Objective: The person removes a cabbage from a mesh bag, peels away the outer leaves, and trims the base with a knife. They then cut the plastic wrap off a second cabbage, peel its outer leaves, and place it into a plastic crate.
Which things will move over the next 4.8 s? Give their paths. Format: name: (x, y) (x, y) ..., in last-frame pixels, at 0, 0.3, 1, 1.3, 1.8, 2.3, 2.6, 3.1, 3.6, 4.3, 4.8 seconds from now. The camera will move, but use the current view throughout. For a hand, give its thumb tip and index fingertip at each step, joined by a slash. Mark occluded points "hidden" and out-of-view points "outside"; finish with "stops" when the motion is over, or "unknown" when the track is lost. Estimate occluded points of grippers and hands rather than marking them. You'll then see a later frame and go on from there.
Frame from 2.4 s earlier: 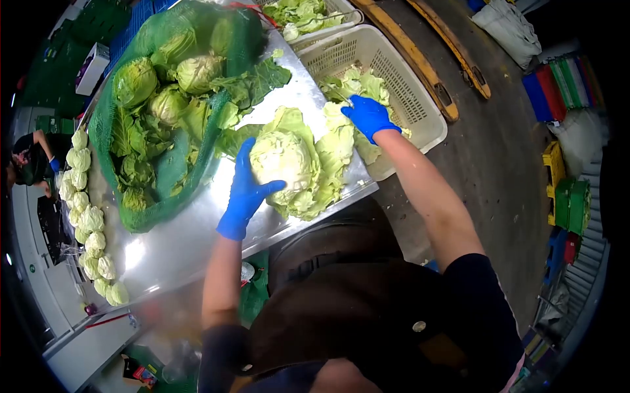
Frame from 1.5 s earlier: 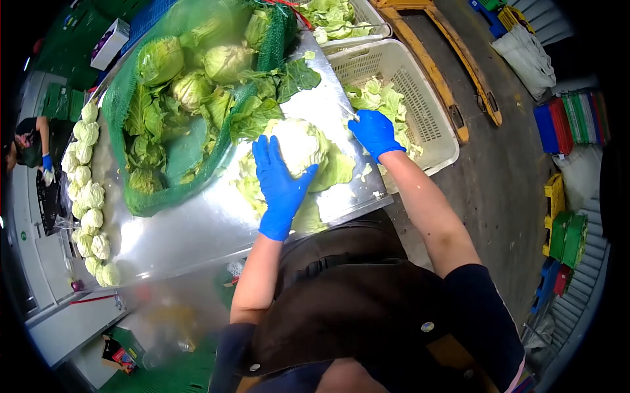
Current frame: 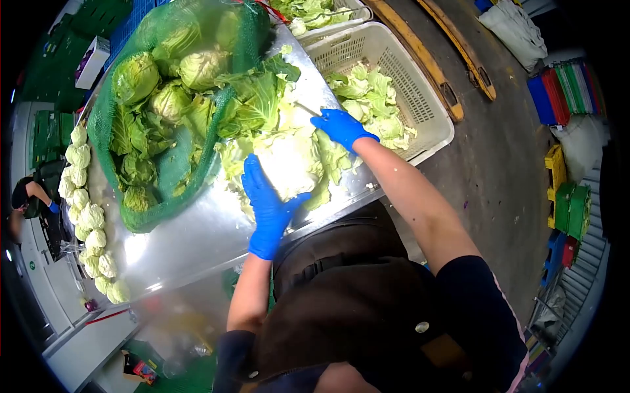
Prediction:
pale green cabbage: (287, 165) (272, 163) (269, 153) (291, 159) (278, 153) (266, 144) (265, 142) (281, 155) (275, 154) (281, 169) (279, 173)
knife: (311, 112) (319, 114) (344, 122) (297, 106) (284, 116) (279, 134) (273, 133) (300, 107) (292, 108) (282, 110) (286, 153)
left hand: (307, 193)/(253, 158) (295, 189)/(241, 157) (287, 174)/(240, 145) (295, 190)/(275, 127) (308, 165)/(246, 143) (289, 153)/(232, 133) (292, 151)/(234, 137) (304, 172)/(240, 149) (300, 167)/(234, 151) (305, 187)/(241, 172) (303, 189)/(250, 159)
right hand: (312, 117)/(321, 122) (288, 156)/(285, 128) (341, 144)/(338, 128) (305, 131)/(297, 94) (287, 140)/(298, 121) (297, 141)/(294, 112) (290, 139)/(288, 115) (292, 120)/(299, 106) (282, 145)/(274, 122) (285, 123)/(294, 111) (290, 177)/(283, 140)

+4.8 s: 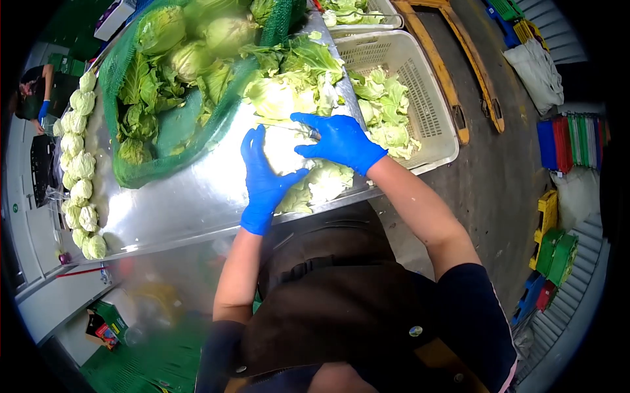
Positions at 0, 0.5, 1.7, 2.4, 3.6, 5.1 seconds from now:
pale green cabbage: (286, 148) (288, 150) (259, 143) (277, 162) (307, 117) (290, 131)
knife: (298, 130) (337, 99) (293, 129) hidden (312, 118) (299, 117)
pile of loose cabbage leaves: (293, 90) (293, 90) (293, 90) (328, 103) (335, 77) (335, 77)
left hand: (307, 169)/(261, 128) (298, 173)/(257, 131) (272, 161)/(242, 121) (247, 156)/(276, 146) (326, 143)/(286, 98) (302, 155)/(260, 116)
right hand: (298, 153)/(298, 117) (338, 130)/(338, 115) (290, 143)/(297, 119) (326, 124)/(330, 94) (324, 136)/(335, 105) (315, 138)/(317, 113)

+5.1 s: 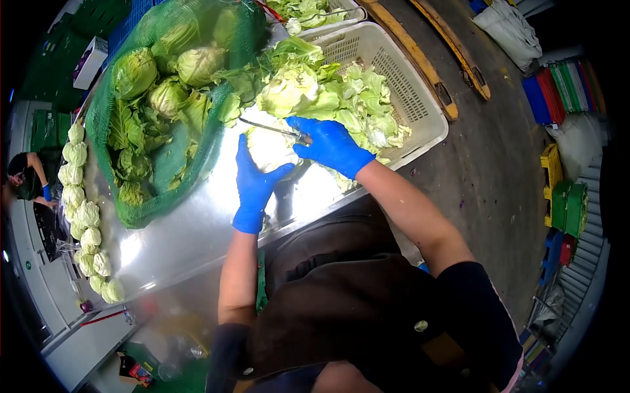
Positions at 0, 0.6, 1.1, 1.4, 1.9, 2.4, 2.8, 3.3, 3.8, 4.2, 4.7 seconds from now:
pale green cabbage: (273, 146) (282, 166) (282, 171) (281, 181) (279, 184) (272, 186) (269, 194) (290, 190) (293, 175) (297, 169) (292, 162)
knife: (279, 131) (276, 118) (288, 114) (296, 106) (322, 147) (301, 146) (313, 140) (334, 130) (282, 154) (277, 146) (280, 144)
left hand: (289, 166)/(242, 138) (283, 160)/(251, 151) (285, 183)/(256, 152) (282, 195)/(252, 163) (278, 179)/(259, 158) (261, 184)/(250, 161) (269, 195)/(270, 173) (262, 179)/(288, 169) (285, 185)/(262, 171) (315, 190)/(272, 152) (306, 178)/(270, 143)
right hand: (298, 147)/(295, 123) (276, 140)/(277, 123) (287, 121)/(292, 124) (305, 124)/(311, 126) (311, 158)/(316, 124) (310, 152)/(312, 148) (332, 123)/(340, 88) (324, 133)/(323, 129) (299, 183)/(286, 147) (298, 166)/(297, 147) (302, 165)/(289, 133)

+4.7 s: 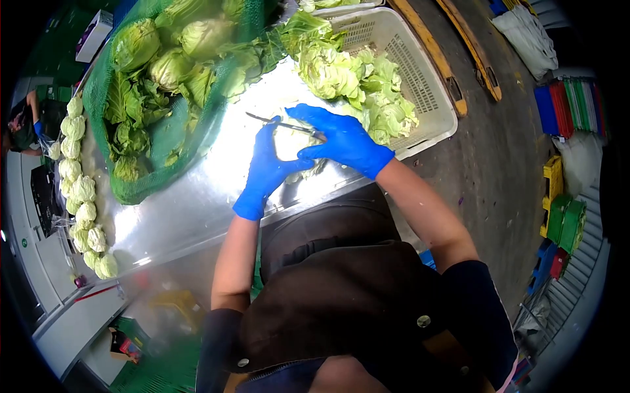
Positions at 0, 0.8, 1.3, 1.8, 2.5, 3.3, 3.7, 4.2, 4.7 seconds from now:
pale green cabbage: (296, 144) (286, 149) (282, 154) (260, 159) (288, 128) (297, 137) (297, 126) (297, 146) (275, 150)
knife: (285, 125) (350, 113) (277, 115) (326, 95) (321, 112) (319, 116) (299, 126) (310, 98) hidden
pile of loose cabbage leaves: (327, 64) (327, 64) (327, 64) (327, 64) (327, 64) (327, 64) (327, 64) (327, 64) (367, 78)
left hand: (310, 162)/(274, 123) (288, 168)/(266, 123) (271, 168)/(260, 129) (227, 160)/(250, 139) (236, 195)/(225, 163) (312, 155)/(262, 115) (319, 147)/(275, 112) (311, 166)/(266, 134) (286, 163)/(241, 139)
right hand: (307, 149)/(296, 114) (338, 89)/(337, 85) (292, 133)/(296, 124) (319, 103)/(319, 83) (318, 109)/(312, 121) (313, 129)/(320, 108) (318, 144)/(319, 112) (322, 109)/(335, 110) (349, 101)/(358, 90)

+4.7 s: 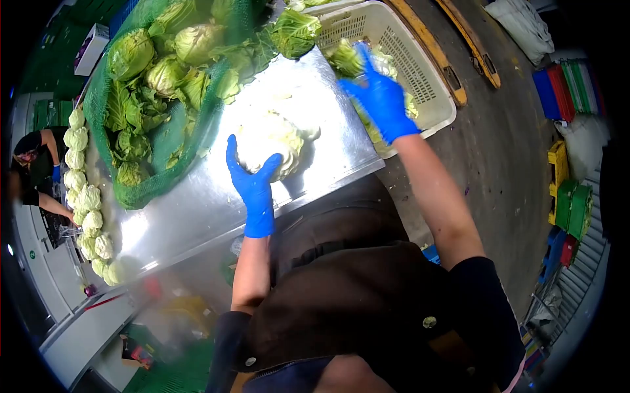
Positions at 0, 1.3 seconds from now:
pale green cabbage: (269, 144) (258, 133)
pile of loose cabbage leaves: (354, 67) (366, 57)
left hand: (279, 157)/(235, 136) (221, 141)/(242, 127)
right hand: (339, 91)/(348, 80) (331, 102)/(315, 78)

